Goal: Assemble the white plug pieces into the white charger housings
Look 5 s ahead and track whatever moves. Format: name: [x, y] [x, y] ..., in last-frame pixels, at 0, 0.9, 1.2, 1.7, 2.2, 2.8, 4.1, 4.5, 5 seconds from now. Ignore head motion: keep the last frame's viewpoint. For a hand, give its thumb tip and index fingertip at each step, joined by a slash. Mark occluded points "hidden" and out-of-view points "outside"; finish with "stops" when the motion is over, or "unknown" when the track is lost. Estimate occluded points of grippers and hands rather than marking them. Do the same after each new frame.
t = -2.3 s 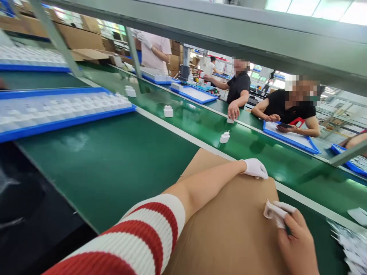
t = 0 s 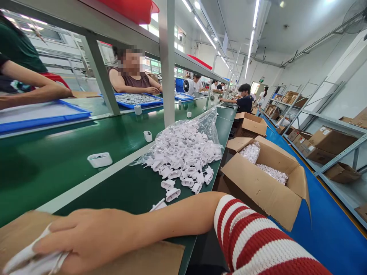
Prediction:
white charger housing: [100, 160] [100, 160] [100, 160] outside outside outside hidden hidden hidden
white two-pin plug piece: [37, 265] outside hidden hidden hidden hidden hidden hidden hidden
right hand: [50, 246]/[38, 258] [47, 273]/outside [59, 264]/outside [60, 267]/outside [28, 241]/[45, 223] [38, 243]/[3, 258] [55, 237]/[22, 264] [48, 239]/[22, 266] [58, 236]/[34, 260]

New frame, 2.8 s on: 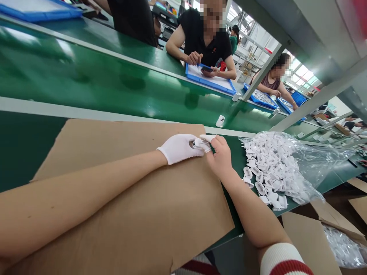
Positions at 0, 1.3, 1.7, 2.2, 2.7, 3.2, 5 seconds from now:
white charger housing: [195, 145] [197, 147] [193, 146] [190, 139] [186, 130] [127, 94] outside
white two-pin plug piece: [202, 144] [193, 154] [171, 152] [141, 144] [194, 128] [127, 87] hidden
white two-pin plug piece: hidden hidden hidden hidden hidden [249, 157] [210, 150]
right hand: [208, 145]/[201, 140] [209, 147]/[200, 147] [208, 146]/[200, 148] [210, 148]/[203, 150] [228, 151]/[224, 144] [249, 159]/[244, 154] [216, 152]/[209, 151]

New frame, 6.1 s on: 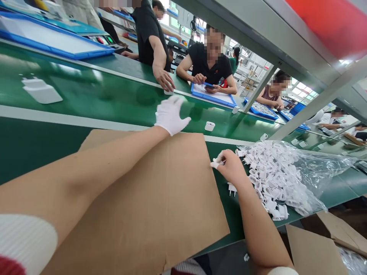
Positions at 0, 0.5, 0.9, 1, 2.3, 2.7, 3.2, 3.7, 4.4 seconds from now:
white charger housing: [141, 112] [84, 99] stops
white two-pin plug piece: [139, 106] [78, 90] stops
white charger housing: [210, 126] [211, 125] [204, 147] hidden hidden [196, 146] [176, 115] [146, 111] [146, 111]
white two-pin plug piece: [217, 163] [222, 156] [216, 153] [214, 153] [195, 151] [200, 144] [177, 111] [144, 103] [144, 103]
white two-pin plug piece: hidden hidden hidden hidden hidden hidden [234, 155] [211, 157] [203, 154]
left hand: [190, 119]/[183, 101] [207, 131]/[208, 127] [192, 166]/[204, 160] [198, 169]/[208, 153] unknown
right hand: [216, 164]/[220, 164] [209, 156]/[212, 152] [212, 154]/[214, 150] [212, 154]/[215, 152] [212, 160]/[206, 160] [218, 152]/[218, 141] [239, 162]/[231, 157] [215, 164]/[208, 161] [204, 163]/[201, 157]

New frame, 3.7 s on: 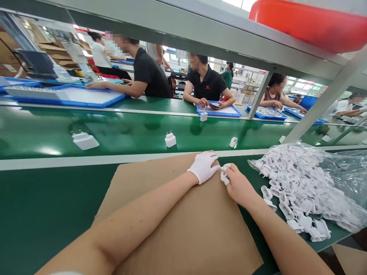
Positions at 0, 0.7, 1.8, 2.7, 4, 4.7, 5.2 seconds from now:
white charger housing: [233, 142] [233, 142] hidden [213, 179] [225, 175] [185, 142] [170, 151]
white two-pin plug piece: [225, 173] [228, 194] [241, 189] [220, 180] [228, 173] [187, 139] [169, 147]
left hand: [218, 166]/[217, 159] [212, 160]/[211, 153] unknown
right hand: [230, 180]/[223, 177] [219, 180]/[215, 175] [221, 184]/[212, 179] [225, 171]/[218, 166] [225, 175]/[222, 160] [262, 170]/[264, 164] unknown

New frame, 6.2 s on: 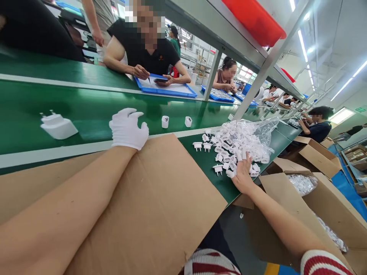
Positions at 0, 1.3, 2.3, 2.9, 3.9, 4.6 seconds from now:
white charger housing: [165, 121] [167, 136] [172, 147] [169, 148] [151, 122] outside
white two-pin plug piece: hidden [214, 142] [184, 148] [169, 144] [152, 117] outside
white two-pin plug piece: hidden hidden hidden hidden [206, 138] [194, 145]
left hand: [146, 122]/[142, 114] [171, 145]/[167, 146] [179, 152]/[177, 148] [182, 153]/[179, 152] [159, 124]/[154, 126] unknown
right hand: [230, 168]/[234, 155] [186, 141]/[187, 141] [185, 149]/[185, 143] [185, 149]/[173, 147] [208, 149]/[201, 144] [189, 147]/[190, 137]

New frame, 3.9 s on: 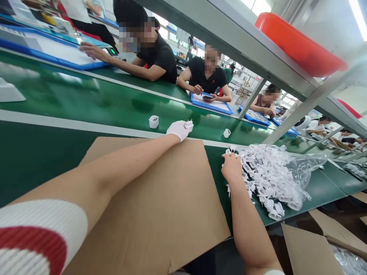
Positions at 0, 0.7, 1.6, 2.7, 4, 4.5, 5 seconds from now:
white charger housing: [188, 127] [75, 110] stops
white two-pin plug piece: [190, 123] [69, 102] stops
white charger housing: [154, 121] hidden [197, 151] [192, 154] [182, 127] [175, 127] [175, 127]
white two-pin plug piece: [229, 154] [215, 155] [207, 162] [199, 153] [185, 123] [178, 121] [178, 121]
white two-pin plug piece: hidden hidden hidden hidden [226, 153] [217, 151] [206, 159]
right hand: [228, 164]/[223, 157] [210, 156]/[214, 148] [215, 167]/[206, 163] [209, 159]/[203, 158] [225, 161]/[223, 153] [217, 151]/[217, 145] [204, 158]/[204, 156]

